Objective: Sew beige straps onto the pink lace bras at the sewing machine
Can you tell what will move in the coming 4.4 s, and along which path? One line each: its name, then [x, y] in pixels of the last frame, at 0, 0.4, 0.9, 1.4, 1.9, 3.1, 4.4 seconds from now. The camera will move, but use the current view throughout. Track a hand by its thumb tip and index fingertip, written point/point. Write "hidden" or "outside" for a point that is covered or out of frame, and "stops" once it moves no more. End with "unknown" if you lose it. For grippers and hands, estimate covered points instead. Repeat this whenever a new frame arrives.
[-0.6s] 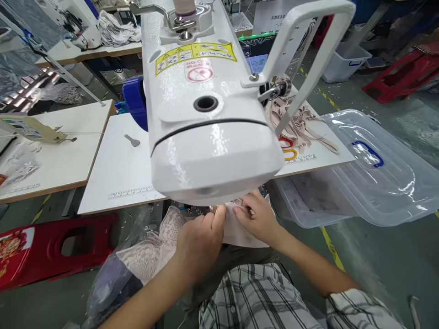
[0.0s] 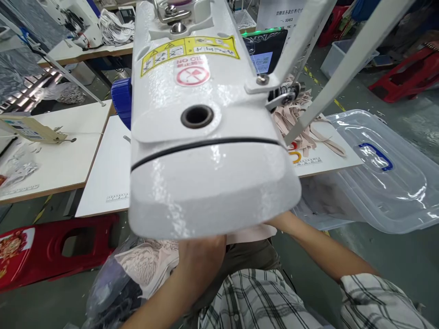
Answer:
pink lace bra: [246, 235] [249, 229] [242, 229] [239, 241] [183, 286] [229, 250] [215, 261]
red and yellow scissors: [294, 154] [294, 154] [294, 154] [294, 154] [294, 154] [294, 154] [231, 274]
beige strap: hidden hidden hidden [230, 212] [186, 227] hidden hidden
left hand: [215, 223]/[223, 212] [219, 223]/[227, 212] [214, 224]/[220, 215] [223, 239]/[224, 236] [168, 258]/[175, 262] [205, 240]/[205, 251] [201, 242]/[205, 251]
right hand: [229, 200]/[215, 188] [234, 200]/[221, 190] [233, 202]/[220, 189] [237, 236]/[243, 241] [175, 245]/[183, 244] [268, 174]/[256, 166] [247, 263]/[238, 249]

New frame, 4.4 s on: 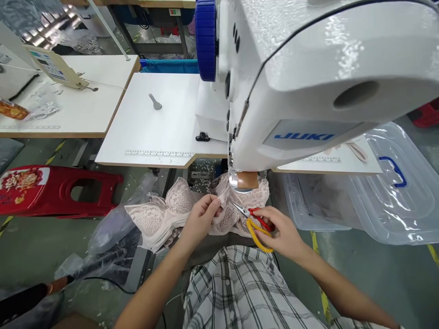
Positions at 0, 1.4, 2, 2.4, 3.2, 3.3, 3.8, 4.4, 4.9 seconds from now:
pink lace bra: [230, 218] [237, 216] [273, 224] [265, 193] [264, 192] [265, 192] [262, 192] [256, 193] [253, 194]
red and yellow scissors: [254, 222] [305, 144] stops
left hand: [221, 199]/[220, 209] [215, 200]/[219, 201] [256, 194]/[253, 211] [250, 186]/[247, 180] [248, 180]/[242, 183] [248, 180]/[242, 182] [245, 180]/[237, 181] [238, 180]/[237, 183] [238, 180]/[238, 180]
right hand: [255, 228]/[249, 215] [286, 166]/[281, 161] [269, 184]/[269, 189] [258, 161]/[258, 161] [255, 155]/[260, 159] [255, 154]/[261, 158] [252, 154]/[251, 155] [251, 165]/[246, 162] [254, 162]/[251, 164]

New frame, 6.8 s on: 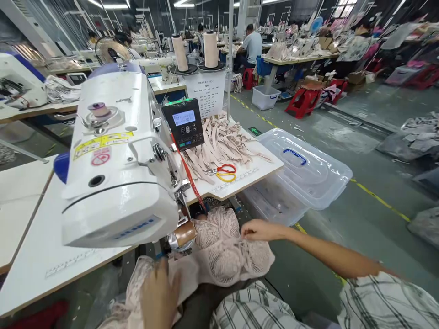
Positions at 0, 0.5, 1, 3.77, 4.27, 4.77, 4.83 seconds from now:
pink lace bra: [226, 261] [224, 279] [204, 282] [196, 269] [196, 251] [198, 247] [198, 247]
left hand: [187, 262]/[185, 254] [222, 257]/[214, 278] [188, 257]/[187, 277] [178, 242]/[184, 228] [174, 245]/[183, 241] [176, 246]/[184, 237] [177, 247]/[184, 237]
right hand: [242, 237]/[244, 243] [201, 172]/[204, 176] [206, 238]/[200, 228] unknown

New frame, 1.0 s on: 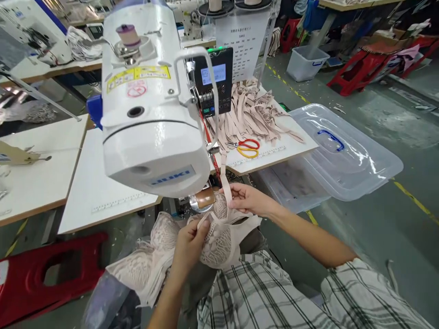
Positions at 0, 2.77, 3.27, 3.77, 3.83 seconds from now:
pink lace bra: [221, 243] [215, 231] [217, 216] stops
left hand: [208, 220]/[205, 236] [200, 205]/[204, 195] [196, 207]/[204, 206] [198, 209]/[205, 202] [198, 209]/[204, 202]

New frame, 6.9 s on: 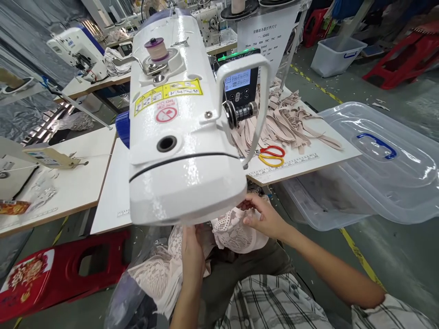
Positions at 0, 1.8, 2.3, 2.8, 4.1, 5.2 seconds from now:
pink lace bra: [235, 232] hidden hidden [224, 263] [219, 249] [225, 248]
beige strap: hidden hidden hidden [243, 269] [240, 249] [250, 251]

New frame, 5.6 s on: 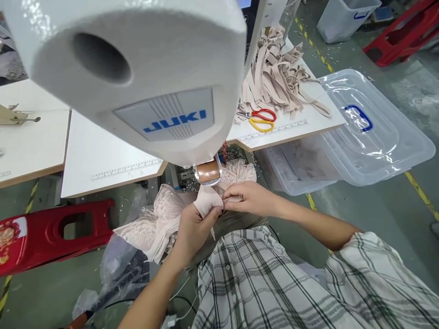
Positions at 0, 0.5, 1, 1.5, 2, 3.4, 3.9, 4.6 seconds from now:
pink lace bra: [209, 200] [208, 198] [210, 207] [193, 182] [192, 181] hidden hidden [219, 181]
beige strap: [232, 198] [232, 197] [229, 184] [218, 167] [228, 168] hidden hidden hidden
left hand: [219, 208]/[218, 215] [222, 199]/[218, 206] [172, 225]/[191, 190] [206, 195]/[212, 176] [206, 191]/[212, 170] [211, 186]/[207, 161] [216, 185]/[208, 160] [216, 185]/[207, 161]
right hand: [226, 206]/[224, 204] [223, 203]/[222, 209] [224, 197]/[220, 196] [215, 171]/[221, 174] [215, 166]/[213, 171] unknown

